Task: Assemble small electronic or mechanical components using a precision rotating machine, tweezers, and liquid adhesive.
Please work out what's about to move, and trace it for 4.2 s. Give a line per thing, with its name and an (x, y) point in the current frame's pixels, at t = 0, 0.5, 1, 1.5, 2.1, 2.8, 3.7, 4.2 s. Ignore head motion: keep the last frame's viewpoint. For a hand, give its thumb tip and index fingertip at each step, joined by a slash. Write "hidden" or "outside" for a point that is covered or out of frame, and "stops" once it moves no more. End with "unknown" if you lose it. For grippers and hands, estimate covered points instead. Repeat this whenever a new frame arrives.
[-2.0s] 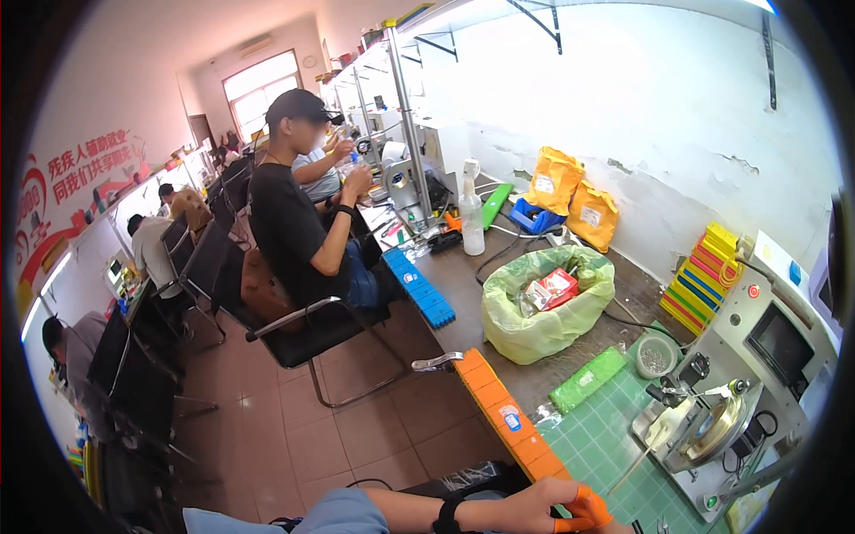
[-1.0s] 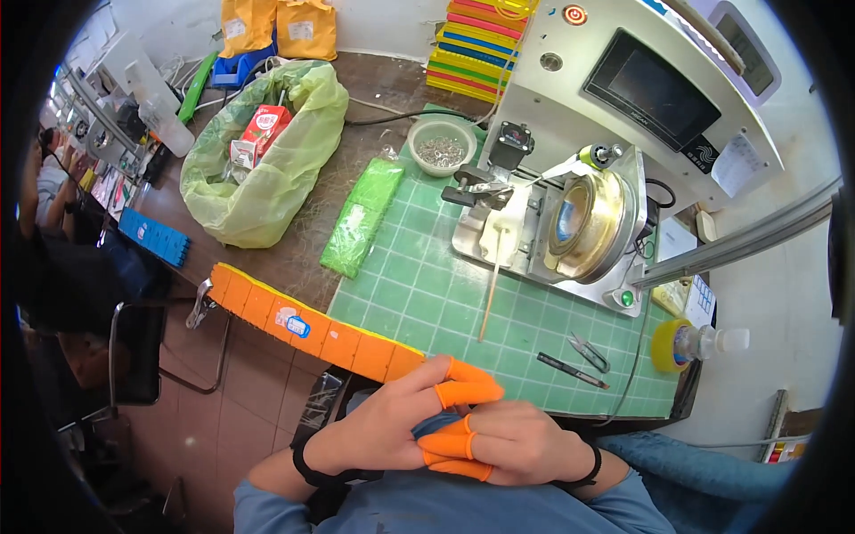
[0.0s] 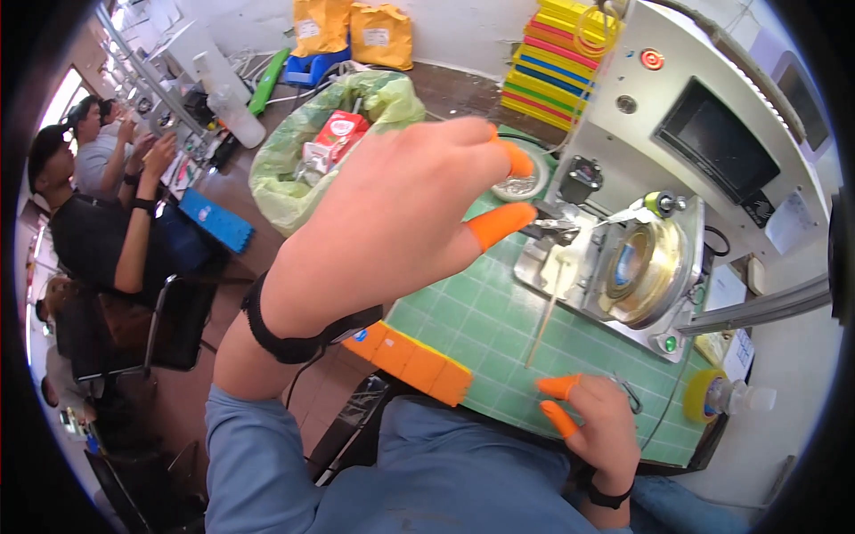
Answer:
left hand: (506, 215)/(507, 177) (532, 101)/(529, 71) (508, 184)/(514, 168) (508, 166)/(512, 163) (504, 172)/(506, 167) (517, 160)/(525, 152) (530, 181)/(533, 180) unknown
right hand: (541, 411)/(547, 392) (538, 414)/(544, 397) (557, 420)/(564, 404) (525, 409)/(530, 391) (541, 392)/(544, 373) (545, 383)/(554, 351) (539, 372)/(544, 336) (535, 384)/(535, 347)

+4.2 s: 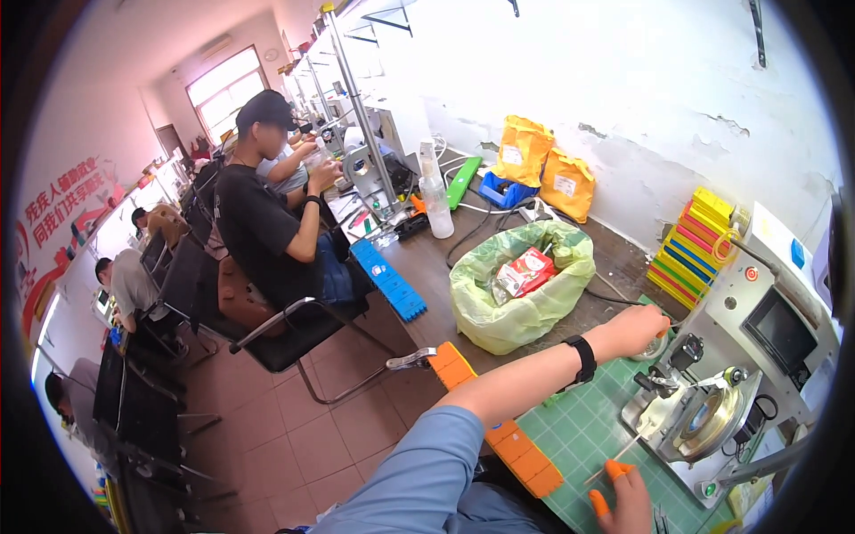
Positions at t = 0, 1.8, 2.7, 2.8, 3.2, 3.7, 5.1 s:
right hand: (599, 494)/(611, 466) (576, 512)/(587, 492) (598, 502)/(611, 500) (604, 502)/(616, 500) (640, 451)/(640, 430) (673, 401)/(672, 387) (662, 392)/(668, 391)

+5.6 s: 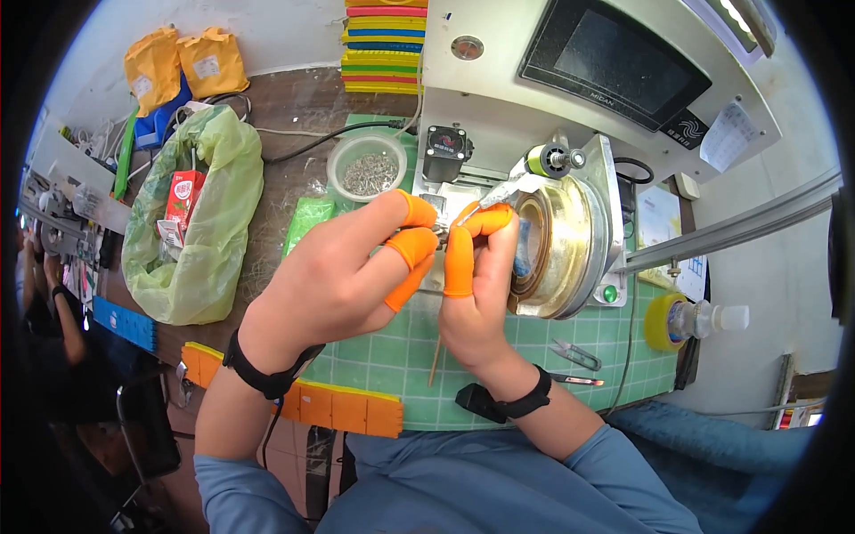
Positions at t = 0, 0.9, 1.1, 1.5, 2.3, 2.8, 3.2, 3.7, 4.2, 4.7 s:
left hand: (409, 262)/(420, 242) (414, 261)/(428, 240) (419, 252)/(435, 243) (415, 247)/(434, 241) (377, 255)/(393, 220) (390, 312)/(387, 244) (399, 419)/(413, 398) (440, 438)/(448, 421) (459, 435)/(471, 419) (532, 507)/(566, 466)
right hand: (454, 234)/(459, 233) (446, 237)/(456, 230) (448, 239)/(456, 230) (454, 241)/(459, 228) (451, 400)/(448, 390) (423, 435)/(418, 421) (807, 257)/(819, 259) unknown

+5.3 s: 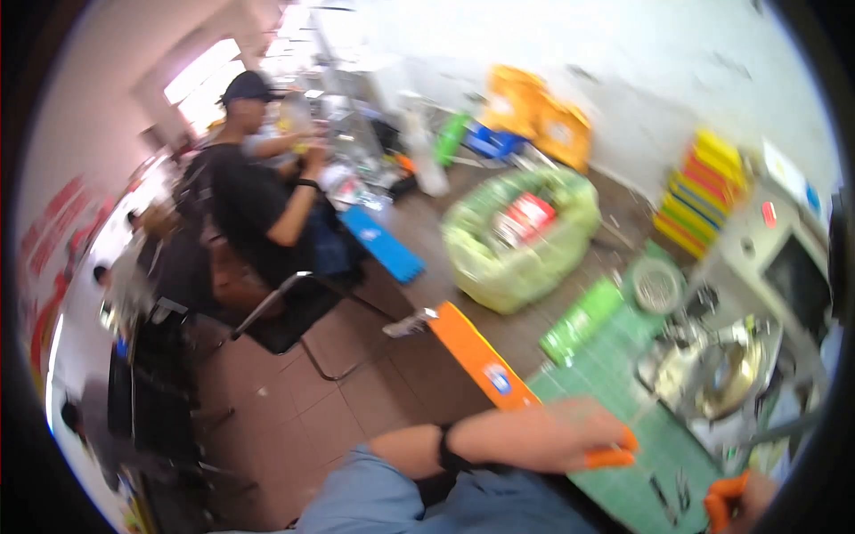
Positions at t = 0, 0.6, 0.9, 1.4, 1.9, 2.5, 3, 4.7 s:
left hand: (620, 470)/(635, 446) (701, 363)/(723, 348) (707, 363)/(723, 350) (641, 324)/(661, 310) (623, 326)/(634, 315) (616, 309)/(624, 303) (606, 301)/(611, 293) (684, 262)/(685, 263)
right hand: (707, 498)/(720, 475) (729, 386)/(731, 376) (730, 378)/(732, 368) (743, 418)/(754, 407) (749, 423)/(759, 414) (749, 435)/(758, 428) (768, 453)/(776, 448) (662, 366)/(681, 343)

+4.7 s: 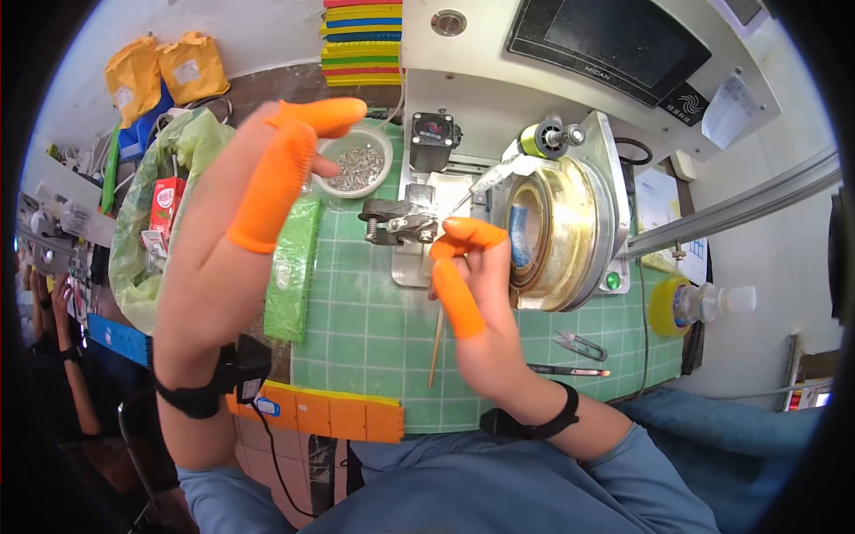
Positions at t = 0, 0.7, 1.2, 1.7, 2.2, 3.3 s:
thin wooden stick: (437, 342) (437, 342) (437, 342) (437, 342) (437, 342) (454, 260)
left hand: (295, 141)/(349, 122) (504, 114)/(529, 117) (403, 261)/(413, 241) (422, 397)/(418, 337) (443, 186)/(451, 153) (429, 366)/(429, 354)
right hand: (423, 280)/(438, 224) (448, 208)/(446, 188) (448, 228)/(442, 209) (444, 227)/(444, 222) (455, 210)/(450, 202) (465, 336)/(460, 288)

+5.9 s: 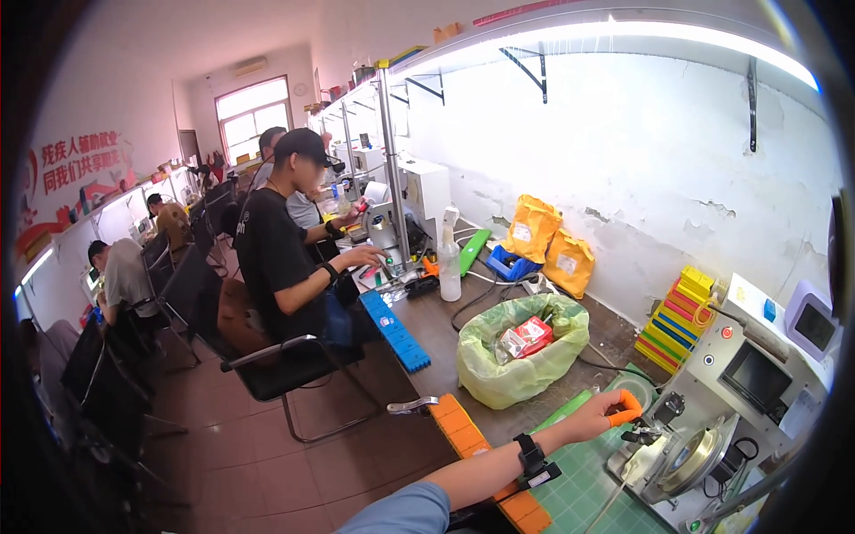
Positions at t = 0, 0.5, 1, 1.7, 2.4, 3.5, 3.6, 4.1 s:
left hand: (633, 417)/(636, 415) (634, 415)/(637, 414) (637, 420)/(641, 416) (623, 417)/(629, 412) (615, 416)/(621, 411) (634, 418)/(639, 412) (634, 416)/(640, 410) (623, 416)/(629, 412)

